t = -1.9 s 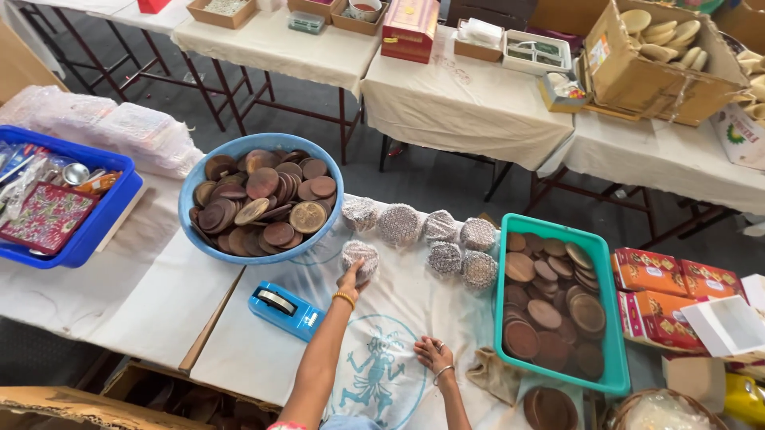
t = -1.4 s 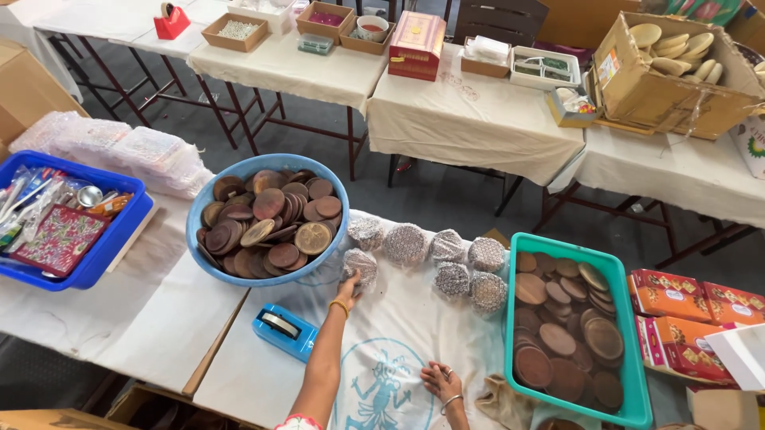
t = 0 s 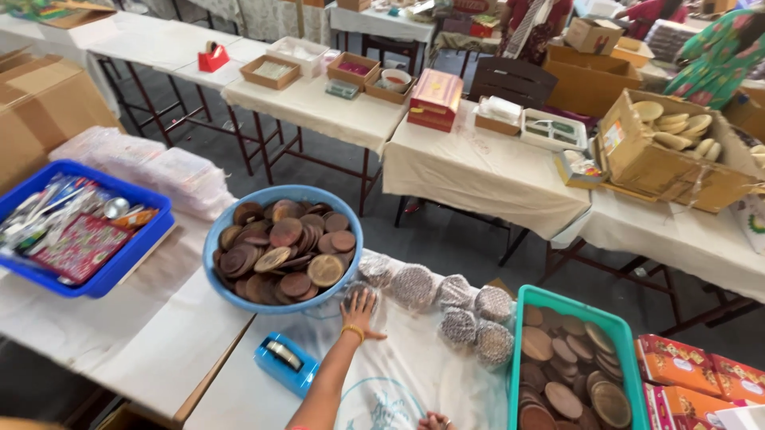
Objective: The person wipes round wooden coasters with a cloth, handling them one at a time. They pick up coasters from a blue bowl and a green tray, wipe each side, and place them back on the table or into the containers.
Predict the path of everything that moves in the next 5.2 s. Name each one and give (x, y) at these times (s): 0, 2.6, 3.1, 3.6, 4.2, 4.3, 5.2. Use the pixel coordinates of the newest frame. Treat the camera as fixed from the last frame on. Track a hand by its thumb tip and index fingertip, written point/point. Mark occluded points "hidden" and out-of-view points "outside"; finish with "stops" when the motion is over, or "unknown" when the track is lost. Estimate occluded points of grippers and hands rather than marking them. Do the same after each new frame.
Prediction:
round wooden coaster holder: hidden hidden hidden (291, 418) (403, 381) (403, 382) (412, 380)
beige wiping cloth: outside outside outside outside outside outside (412, 406)

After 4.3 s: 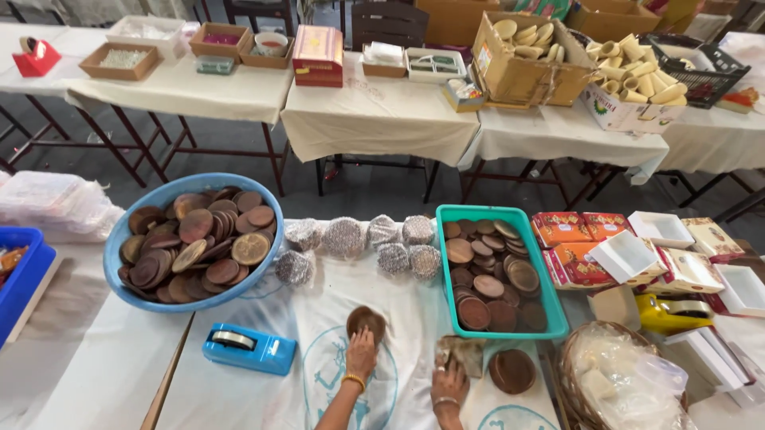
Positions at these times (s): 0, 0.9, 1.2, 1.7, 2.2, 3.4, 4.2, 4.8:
round wooden coaster holder: (366, 324) (372, 317) (368, 324) (386, 300) (390, 286) (380, 287) (376, 284) (386, 308)
beige wiping cloth: (460, 356) (373, 328) (380, 323) (406, 281) (400, 304) (394, 269) (389, 276) (398, 296)
left hand: (372, 347)/(371, 328) (363, 322)/(371, 317) (372, 325)/(374, 322) (384, 327)/(390, 316) (377, 302)/(384, 304) (365, 293)/(375, 299) (373, 292)/(376, 295) (383, 310)/(382, 310)
right hand: (434, 370)/(441, 352) (369, 336)/(376, 323) (380, 296)/(374, 288) (411, 259)/(381, 263) (410, 289)/(395, 279) (409, 263)/(398, 255) (382, 272)/(390, 254) (397, 274)/(385, 279)

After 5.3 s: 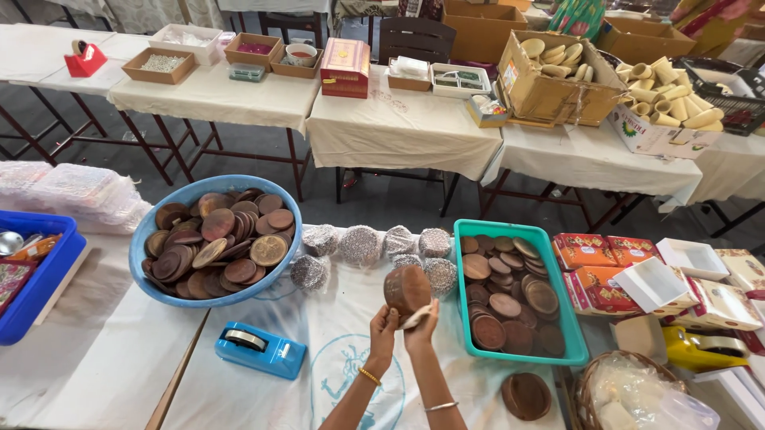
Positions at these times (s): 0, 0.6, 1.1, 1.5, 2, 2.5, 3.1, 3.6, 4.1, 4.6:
round wooden coaster holder: (408, 291) (403, 315) (412, 314) (424, 305) (422, 309) (386, 312) (395, 317) (397, 319) (406, 315) (397, 321)
beige wiping cloth: (416, 318) (410, 303) (434, 323) (444, 315) (445, 322) (430, 305) (393, 308) (405, 326) (413, 315) (399, 320)
left hand: (396, 308)/(403, 309) (408, 326)/(408, 323) (405, 328)/(404, 328) (409, 323)/(416, 319) (386, 306)/(402, 304) (361, 298)/(390, 296) (374, 294)/(397, 296) (402, 308)/(399, 288) (405, 305)/(410, 293) (388, 296)/(405, 299)
right hand: (432, 296)/(417, 286) (401, 278)/(406, 288) (422, 301)/(413, 294) (442, 293)/(421, 285) (460, 297)/(442, 294) (446, 293)/(446, 289) (395, 314)/(384, 307) (398, 331)/(398, 318) (407, 318)/(404, 310) (411, 339)/(406, 326)

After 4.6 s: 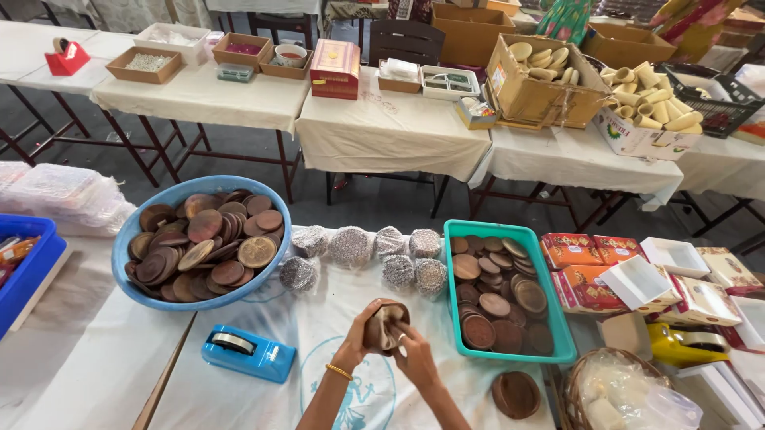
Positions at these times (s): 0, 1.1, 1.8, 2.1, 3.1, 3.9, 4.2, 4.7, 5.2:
round wooden coaster holder: (385, 327) (390, 335) (390, 341) (394, 339) (404, 334) (402, 341) (402, 334) (399, 336) (394, 336)
beige wiping cloth: (387, 326) (397, 349) (395, 337) (402, 332) (426, 336) (409, 333) (414, 330) (408, 334) (404, 325)
left hand: (376, 302)/(393, 305) (393, 322)/(394, 310) (380, 312)/(401, 324) (386, 311)/(400, 316) (406, 321)/(409, 302) (395, 313)/(413, 318) (403, 318)/(398, 306) (393, 311)/(405, 321) (384, 310)/(403, 315)
right hand: (399, 345)/(394, 332) (394, 343)/(394, 338) (396, 347)/(392, 329) (401, 339)/(399, 330) (414, 335)/(414, 323) (406, 340)/(408, 327) (406, 336)/(412, 321) (395, 353)/(395, 347) (399, 337)/(401, 323)

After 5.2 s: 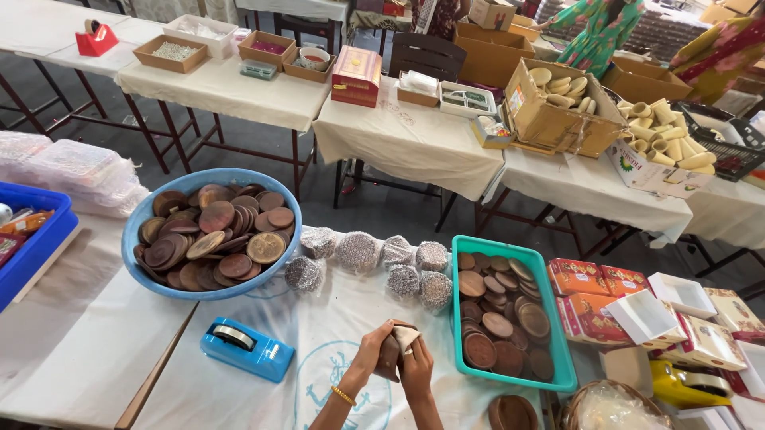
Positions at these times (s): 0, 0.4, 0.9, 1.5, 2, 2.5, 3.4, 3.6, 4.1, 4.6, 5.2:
round wooden coaster holder: (396, 350) (395, 348) (404, 336) (396, 324) (379, 321) (398, 321) (396, 341) (401, 343) (398, 333) (379, 328) (384, 318)
beige wiping cloth: (406, 339) (383, 375) (413, 337) (412, 321) (401, 310) (405, 325) (410, 342) (402, 334) (378, 312) (379, 296) (372, 282)
left hand: (388, 322)/(407, 329) (403, 329)/(400, 321) (403, 313)/(412, 314) (388, 297)/(407, 303) (367, 294)/(384, 293) (387, 295)/(404, 301) (379, 315)/(397, 326) (382, 322)/(407, 329) (373, 334)/(379, 322) (373, 328)/(380, 325) (377, 329)/(383, 324)
right hand: (400, 351)/(403, 338) (394, 371)/(391, 361) (414, 336)/(411, 324) (408, 329)/(409, 324) (406, 319)/(406, 307) (394, 340)/(395, 339) (390, 350)/(392, 338) (414, 336)/(406, 332) (371, 339)/(372, 335) (390, 318)/(399, 299) (378, 309)/(382, 293)

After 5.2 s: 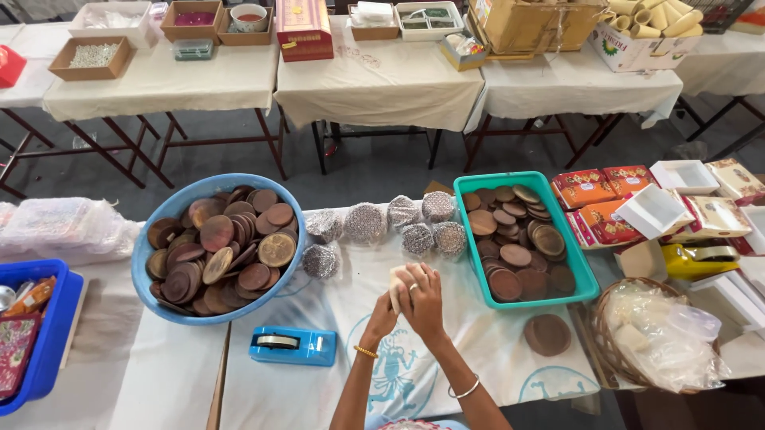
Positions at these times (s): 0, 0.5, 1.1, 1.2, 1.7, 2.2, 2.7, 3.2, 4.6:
round wooden coaster holder: (408, 289) (415, 295) (429, 294) (423, 295) (423, 307) stops
beige wiping cloth: (400, 284) (438, 300) (456, 336) (484, 322) (517, 334) stops
round reddish-brown wooden coaster: (504, 285) (504, 285) (504, 285) (504, 285) (506, 289) (436, 298) (418, 307) stops
round carved wooden coaster: hidden hidden hidden hidden hidden (514, 281) (514, 281) (503, 283) (502, 270)
left hand: (402, 298)/(406, 291) (389, 297)/(395, 303) (419, 304)/(416, 302) (422, 306)/(419, 308) (402, 330)/(409, 314) (394, 339)/(382, 315) (390, 339)/(382, 318) (431, 327)/(401, 298) (448, 335)/(424, 305)
right hand: (401, 285)/(401, 269) (442, 280)/(411, 267) (446, 335)/(442, 324) (464, 342)/(471, 317) (489, 297)/(516, 272) (435, 315)/(432, 275) (433, 319)/(411, 296) (497, 299)/(501, 282) (515, 270)/(515, 267)

